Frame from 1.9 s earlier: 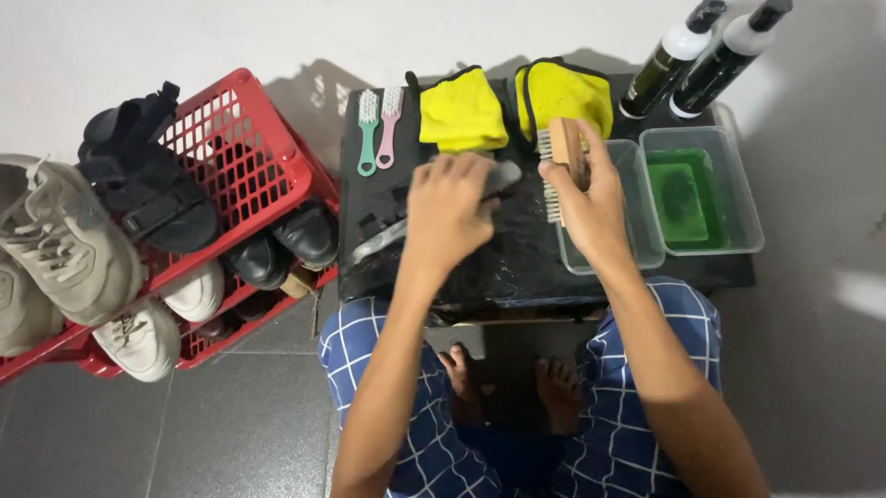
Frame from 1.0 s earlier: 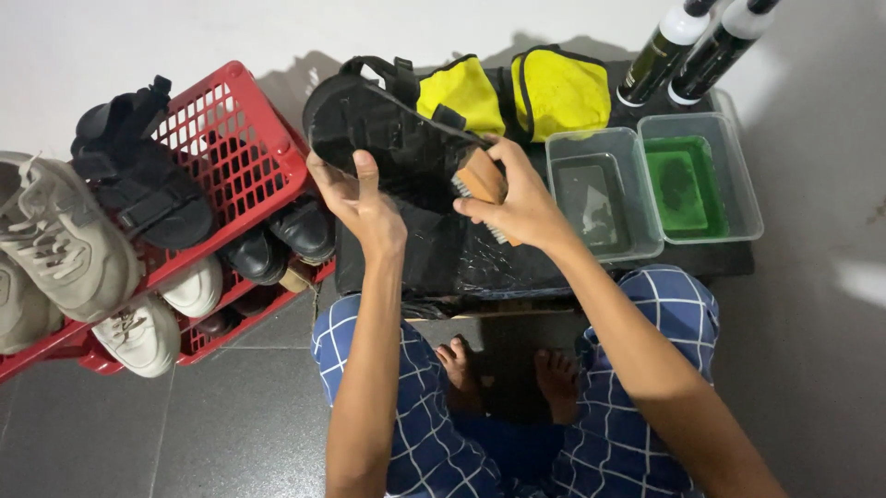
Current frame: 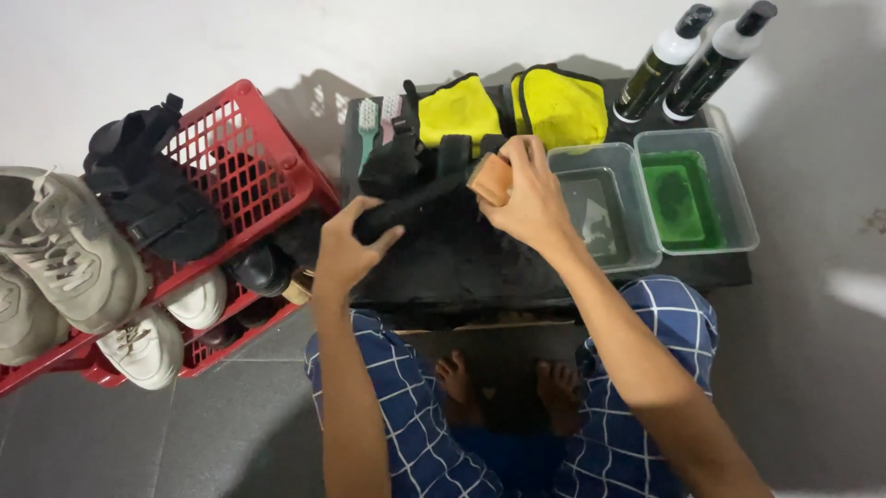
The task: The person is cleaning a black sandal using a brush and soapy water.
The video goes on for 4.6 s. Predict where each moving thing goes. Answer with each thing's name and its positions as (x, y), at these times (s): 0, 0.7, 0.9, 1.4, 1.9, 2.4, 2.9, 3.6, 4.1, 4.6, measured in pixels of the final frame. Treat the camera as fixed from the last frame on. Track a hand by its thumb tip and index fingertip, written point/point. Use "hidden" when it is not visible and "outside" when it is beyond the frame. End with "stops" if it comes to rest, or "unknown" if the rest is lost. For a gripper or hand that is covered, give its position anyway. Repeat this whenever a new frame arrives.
black strap sandal: (436, 180) (442, 187) (444, 187) (453, 175) (455, 178) (456, 181) (456, 182) (455, 179) (459, 177) (464, 186)
wooden scrub brush: (494, 181) (512, 178) (521, 179) (644, 168) (686, 168) (672, 191) (671, 194) (702, 171) (706, 170) (696, 179)
left hand: (403, 232)/(384, 207) (418, 226)/(395, 202) (417, 225)/(395, 203) (416, 219)/(395, 202) (418, 219)/(394, 209) (418, 220)/(395, 210) (417, 221)/(395, 210) (418, 220)/(394, 210) (424, 221)/(404, 209) (429, 235)/(407, 216)
right hand: (482, 196)/(503, 169) (487, 193)/(515, 171) (493, 198)/(520, 166) (631, 128)/(638, 125) (666, 182)/(697, 146) (658, 206)/(676, 183) (658, 207)/(681, 182) (718, 151)/(724, 128) (684, 165)/(701, 152) (673, 184)/(694, 156)

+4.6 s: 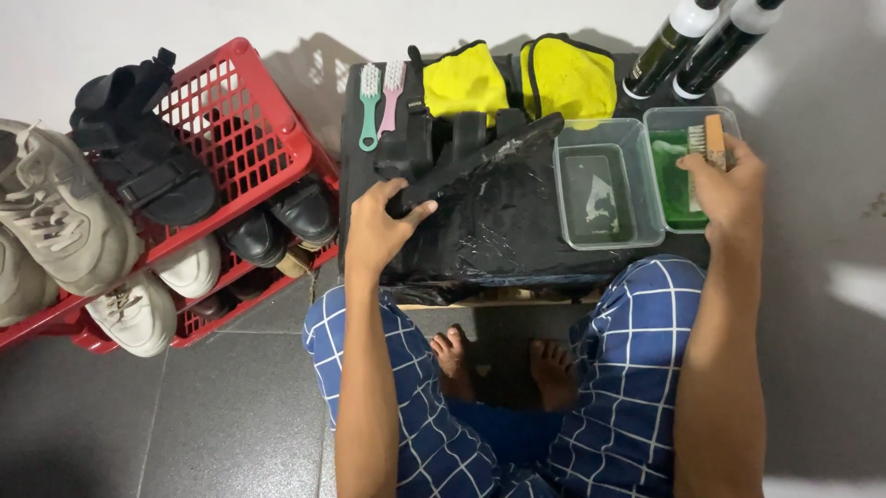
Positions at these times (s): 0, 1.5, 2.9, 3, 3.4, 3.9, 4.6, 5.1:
wooden scrub brush: (707, 156) (530, 131) (437, 198) (466, 173) (464, 180) (536, 138) (484, 163) (505, 150)
right hand: (683, 160)/(707, 133) (512, 153)/(519, 115) (427, 230)/(412, 185) (458, 208)/(442, 163) (456, 213)/(439, 165) (517, 165)/(527, 99) (456, 193)/(451, 143) (478, 175)/(482, 136)

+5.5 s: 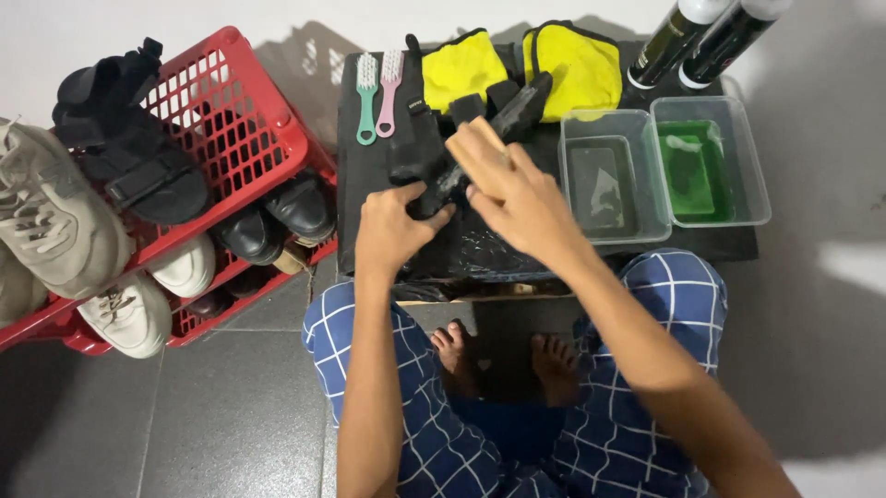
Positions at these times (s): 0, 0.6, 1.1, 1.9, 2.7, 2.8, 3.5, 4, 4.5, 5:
wooden scrub brush: (482, 155) (509, 94) (494, 146) (521, 121) (542, 82) (529, 98) (489, 174) (504, 141) (499, 152) (485, 177)
left hand: (452, 215)/(426, 191) (484, 211)/(459, 208) (487, 219)/(465, 212) (483, 208)/(457, 209) (481, 207)/(456, 198) (481, 206)/(458, 200) (481, 219)/(456, 191) (482, 234)/(461, 185) (477, 237)/(460, 178) (477, 235)/(465, 196)
right hand: (464, 195)/(454, 137) (495, 109)/(489, 65) (466, 167)/(491, 161) (505, 136)/(503, 87) (514, 98)/(528, 81) (500, 122)/(519, 104) (464, 195)/(479, 180) (481, 156)/(487, 101) (475, 172)/(487, 146) (460, 202)/(474, 175)

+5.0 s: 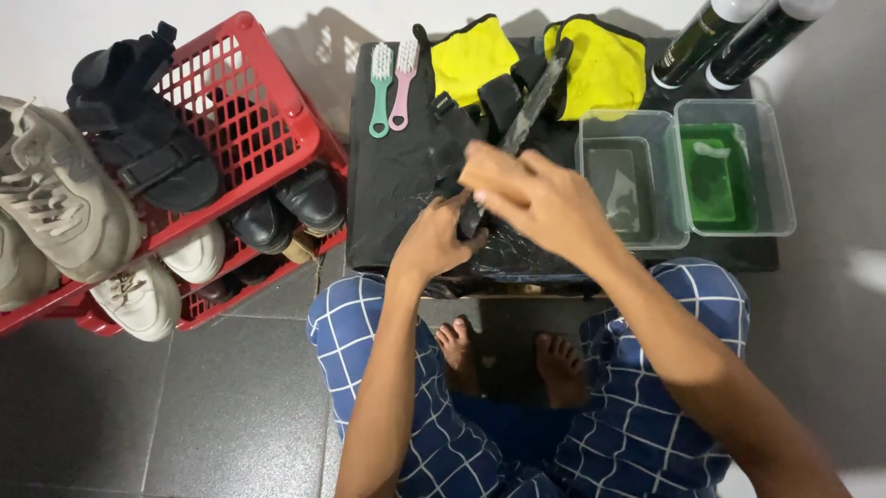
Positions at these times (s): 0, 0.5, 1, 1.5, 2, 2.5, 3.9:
wooden scrub brush: (498, 177) (483, 200) (523, 141) (530, 139) (539, 140) (562, 108) (524, 169)
left hand: (487, 235)/(477, 195) (481, 244)/(475, 207) (492, 226)/(477, 178) (495, 217)/(479, 177) (496, 218)/(479, 177) (503, 206)/(483, 176) (508, 211)/(482, 179)
right hand: (472, 202)/(487, 175) (465, 225)/(461, 167) (495, 161)/(516, 101) (508, 162)/(518, 114) (511, 164)/(529, 130) (537, 122)/(554, 70) (510, 209)/(524, 188)

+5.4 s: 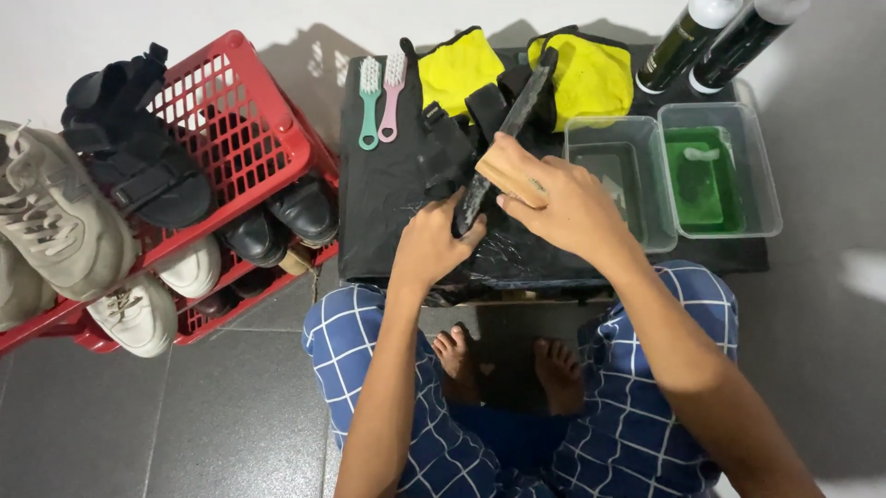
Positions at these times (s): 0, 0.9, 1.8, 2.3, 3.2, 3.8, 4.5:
wooden scrub brush: (512, 173) (509, 177) (554, 127) (510, 189) (519, 169) (530, 173) (537, 136)
right hand: (494, 206)/(502, 161) (499, 220)/(501, 170) (530, 164)/(549, 113) (512, 226)/(489, 160) (506, 213)/(512, 159) (523, 217)/(503, 140) (523, 184)/(529, 126)

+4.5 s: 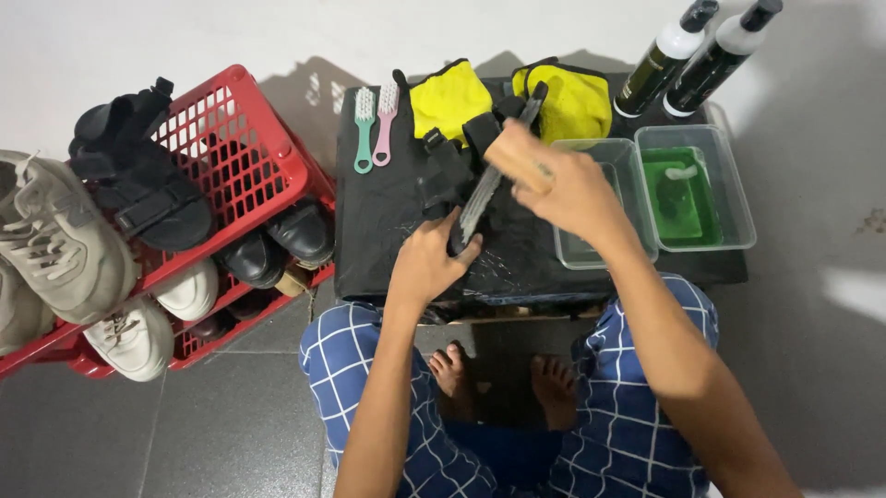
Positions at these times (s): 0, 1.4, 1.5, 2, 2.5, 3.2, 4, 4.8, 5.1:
wooden scrub brush: (521, 159) (492, 223) (488, 230) (497, 213) (538, 123) (540, 118) (526, 131) (524, 130) (490, 183)
left hand: (481, 240)/(462, 210) (475, 250)/(459, 233) (477, 253)/(460, 230) (479, 249)/(460, 223) (474, 243)/(464, 208) (479, 245)/(465, 214) (475, 244)/(463, 211) (477, 245)/(463, 217) (477, 248)/(466, 217)
right hand: (509, 203)/(513, 150) (496, 257)/(470, 219) (496, 265)/(463, 215) (501, 258)/(471, 205) (534, 157)/(531, 82) (528, 158)/(532, 93) (520, 163)/(523, 84) (491, 156)/(525, 104) (462, 211)/(490, 164)

